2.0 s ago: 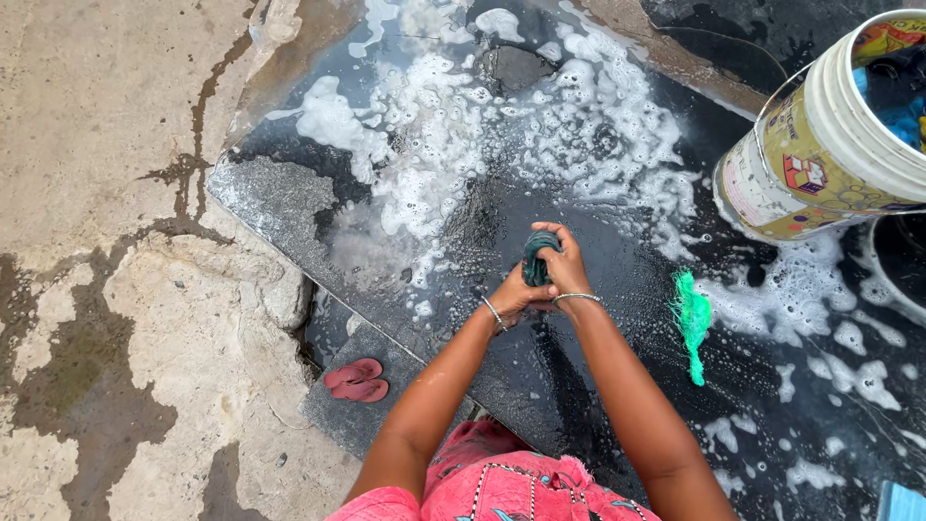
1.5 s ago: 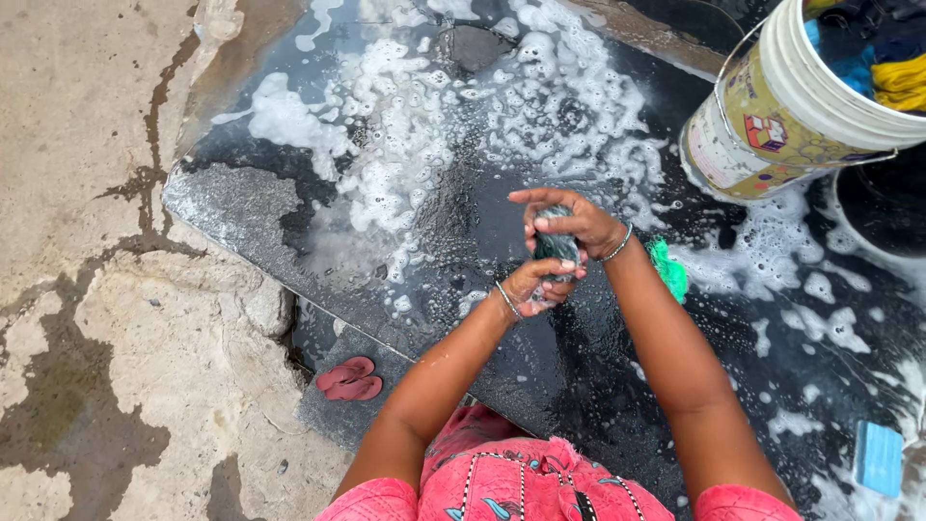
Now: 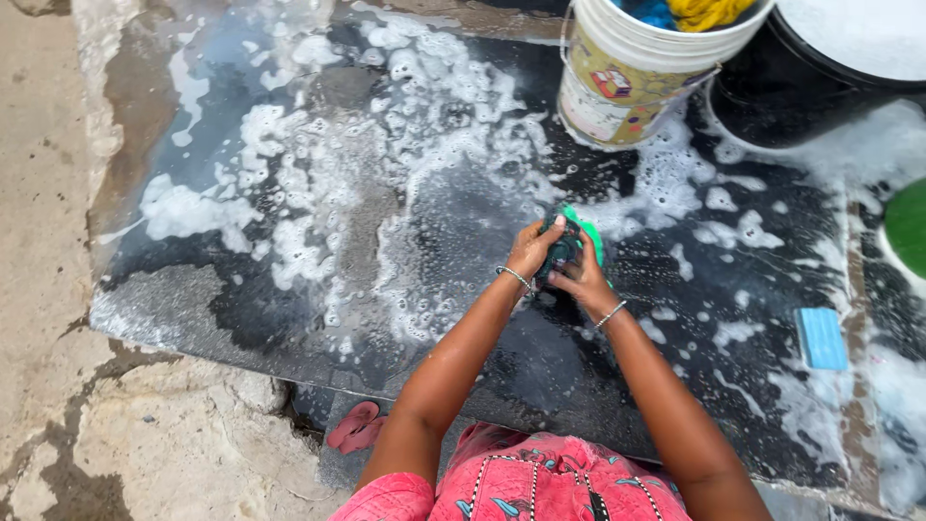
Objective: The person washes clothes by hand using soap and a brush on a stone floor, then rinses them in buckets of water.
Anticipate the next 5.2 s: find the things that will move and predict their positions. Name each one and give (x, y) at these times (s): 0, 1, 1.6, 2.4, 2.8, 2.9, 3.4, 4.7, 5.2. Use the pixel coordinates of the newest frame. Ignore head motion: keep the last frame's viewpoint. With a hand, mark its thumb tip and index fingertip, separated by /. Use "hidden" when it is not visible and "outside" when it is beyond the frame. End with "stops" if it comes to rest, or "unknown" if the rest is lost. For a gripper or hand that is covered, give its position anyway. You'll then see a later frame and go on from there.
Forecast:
small dark green garment: (561, 246) (832, 221) (873, 45) outside outside outside outside (871, 26) (631, 37)
left hand: (563, 220)/(562, 228) (787, 176)/(758, 172) (809, 51)/(820, 31) outside (798, 68)/(791, 67) (790, 66)/(781, 70) outside/(898, 11) (855, 76)/(832, 65) (699, 56)/(672, 18)
right hand: (552, 275)/(579, 225) (884, 220)/(864, 187) (919, 67)/(915, 53) outside (773, 133)/(766, 121) (786, 123)/(776, 112) outside outside (785, 142)/(780, 143)

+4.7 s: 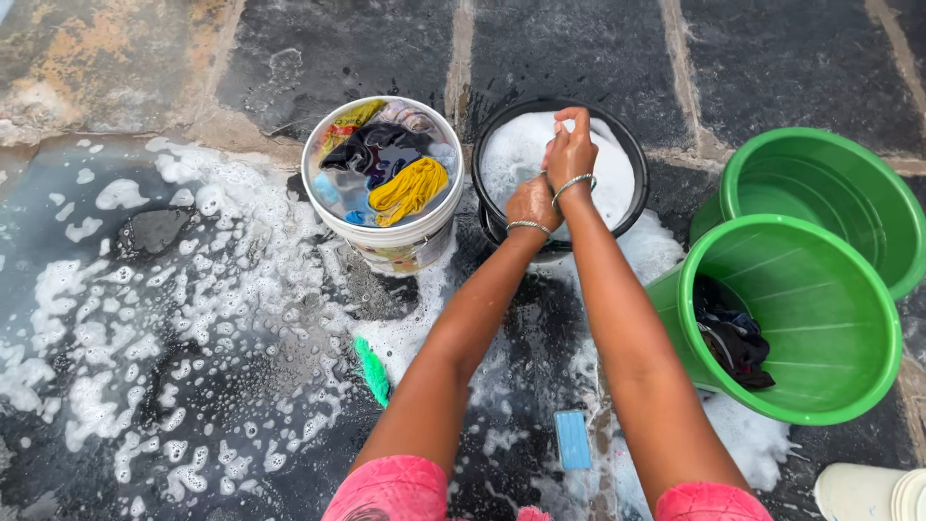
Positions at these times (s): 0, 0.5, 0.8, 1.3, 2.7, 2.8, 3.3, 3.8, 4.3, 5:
small dark green garment: (554, 166) (360, 187) (354, 195) (374, 197) stops
tall green plastic bucket: (781, 318) (781, 318) (781, 318) (781, 318) (710, 358) (707, 360) (700, 370) (693, 359) (756, 284) (737, 265)
small black Nike T-shirt: hidden hidden hidden hidden hidden hidden hidden hidden (821, 343) (526, 324)
left hand: (562, 200)/(548, 188) (422, 198)/(398, 163) (410, 204)/(401, 185) (459, 392)/(455, 354) (633, 412)/(623, 382) (632, 417)/(622, 385) (625, 418)/(615, 386) (625, 409)/(616, 381) (715, 344)/(681, 292) (538, 442)/(532, 421)
right hand: (559, 129)/(555, 120) (518, 260)/(517, 258) (522, 357)/(522, 344) (569, 417)/(554, 390) (718, 345)/(736, 328) (686, 347)/(701, 314) (674, 375)/(666, 341) (661, 316)/(680, 288) (837, 321)/(853, 298) (580, 310)/(579, 283)

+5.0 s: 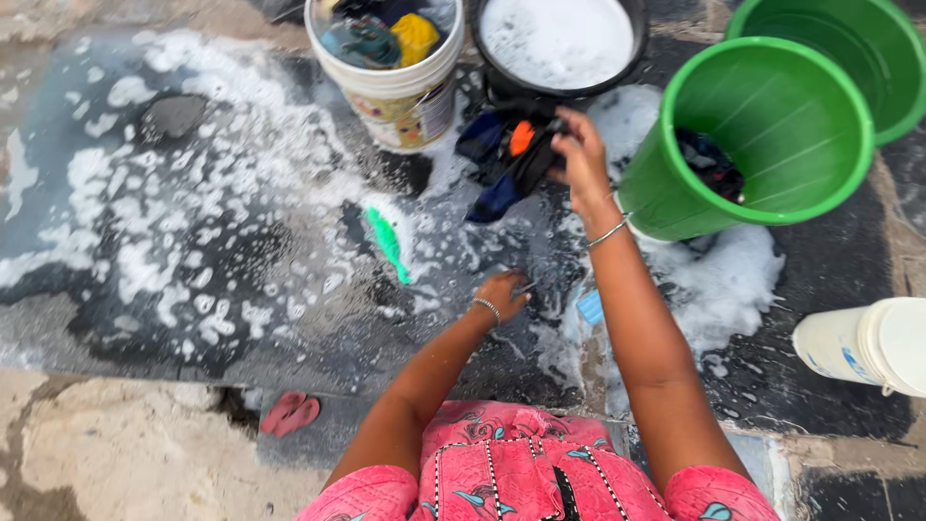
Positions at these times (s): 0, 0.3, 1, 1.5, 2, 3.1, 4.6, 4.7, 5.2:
bright green mesh scrubber: (386, 242) (386, 242) (370, 224) (580, 249) (585, 254) stops
blue soap bar: (590, 307) (590, 307) (590, 307) (590, 307) (590, 307) (590, 307) (590, 307) (590, 307) (579, 288)
small black Nike T-shirt: (512, 156) (459, 204) (459, 204) (459, 204) (349, 205) (307, 236) (386, 219) (369, 224) (359, 231)
left hand: (529, 297)/(524, 281) (488, 365)/(497, 331) (268, 247)/(237, 228) (450, 301)/(463, 269) (279, 207)/(263, 195) (308, 202)/(297, 199) (348, 275)/(336, 272) (341, 279)/(328, 274) (330, 283)/(323, 284)
right hand: (563, 140)/(564, 115) (505, 254)/(507, 245) (375, 254)/(373, 231) (526, 226)/(551, 213) (380, 196)/(383, 174) (359, 223)/(360, 201) (474, 258)/(487, 261) (523, 253)/(535, 253) (586, 270)/(630, 269)

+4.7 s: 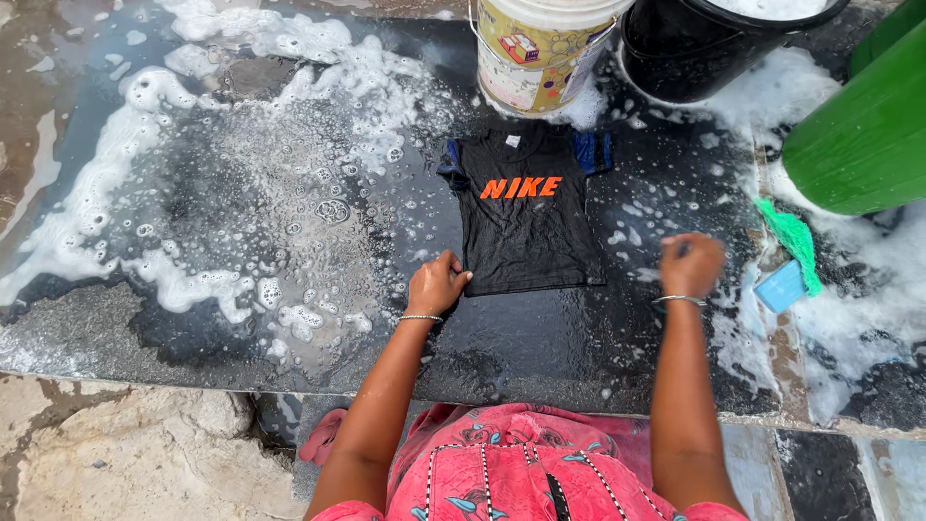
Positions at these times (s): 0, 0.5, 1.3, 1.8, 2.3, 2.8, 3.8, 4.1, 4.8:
blue soap bar: (781, 287) (759, 278) (538, 232) (504, 212) (483, 262) (478, 213) (583, 216) (488, 247) (573, 153)
left hand: (470, 277)/(455, 272) (470, 279)/(460, 281) (485, 293)/(480, 283) (482, 287)/(475, 283) (472, 302)/(468, 294) (456, 292)/(449, 290) (452, 287)/(444, 285) stops
right hand: (670, 245)/(685, 245) (743, 262)/(802, 258) (611, 213)/(638, 202) (500, 233)/(501, 208) (491, 259)/(479, 239) (490, 231)/(477, 214) (586, 219)/(586, 205) (497, 256)/(500, 234) (553, 168)/(558, 148)

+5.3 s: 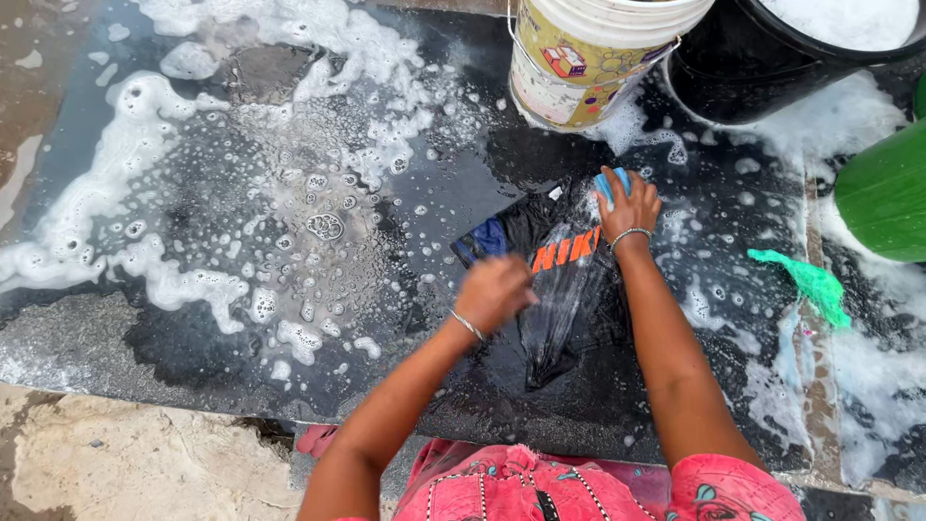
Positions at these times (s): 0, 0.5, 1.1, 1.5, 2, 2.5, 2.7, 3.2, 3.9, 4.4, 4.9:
bright green mesh scrubber: (815, 284) (815, 284) (815, 284) (815, 284) (819, 310) (603, 253) (491, 296) (599, 225) (549, 185) (566, 156) (482, 232)
blue soap bar: (612, 184) (493, 205) (639, 186) (697, 219) stops
small black Nike T-shirt: (558, 275) (547, 279) (541, 277) (529, 279) (539, 255) (532, 248) (538, 247) (539, 259) (543, 244) (550, 248) (550, 249)
left hand: (527, 303)/(521, 285) (431, 264)/(426, 260) (412, 262)/(406, 253) (455, 247)/(445, 235) (488, 281)/(480, 249) (491, 353)/(489, 342) (486, 351)/(485, 343) (478, 360)/(473, 355) (474, 345)/(468, 340) stops
right hand: (599, 195)/(606, 169) (496, 222)/(491, 209) (621, 197)/(625, 175) (545, 227)/(545, 205) (761, 248)/(790, 229) (594, 275)/(610, 258) (524, 299)/(525, 293) (588, 232)/(584, 238) (558, 209)/(548, 206) (560, 186)/(555, 179) (499, 239)/(493, 237)

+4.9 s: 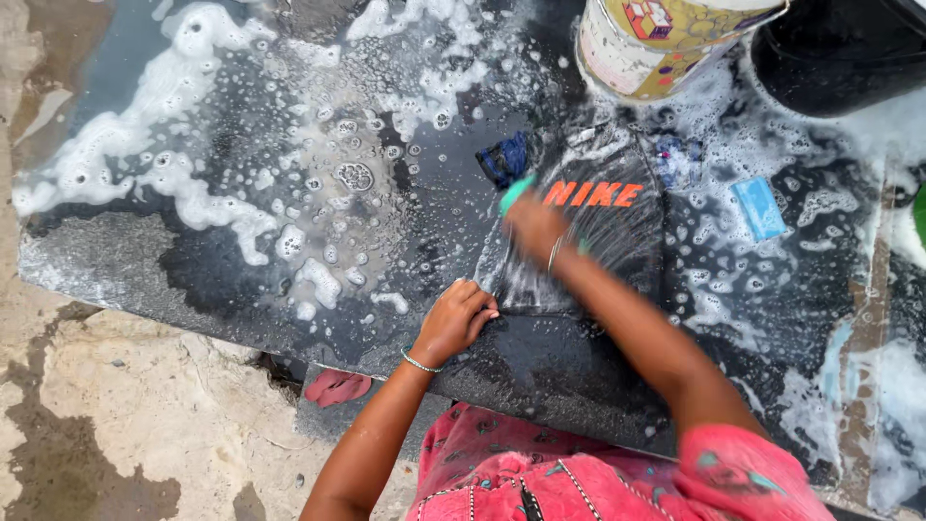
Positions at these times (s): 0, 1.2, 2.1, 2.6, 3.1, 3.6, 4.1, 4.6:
bright green mesh scrubber: (517, 197) (519, 281) (651, 197) (862, 266) (601, 221) (630, 172) (638, 161) (642, 150)
small black Nike T-shirt: (586, 221) (579, 235) (531, 235) (530, 236) (522, 240) (541, 235) (551, 246) (553, 236)
left hand: (496, 316)/(489, 309) (492, 325)/(484, 319) (538, 351)/(531, 329) (531, 362)/(529, 334) (505, 368)/(505, 358) (513, 360)/(511, 350) (462, 247)/(450, 236) (492, 116)/(481, 107)
right hand: (531, 208)/(526, 206) (552, 288)/(551, 287) (628, 219)/(635, 214) (813, 246)/(826, 243) (608, 228)/(607, 230) (608, 213)/(601, 207) (645, 174)/(656, 169) (647, 172)/(654, 173)

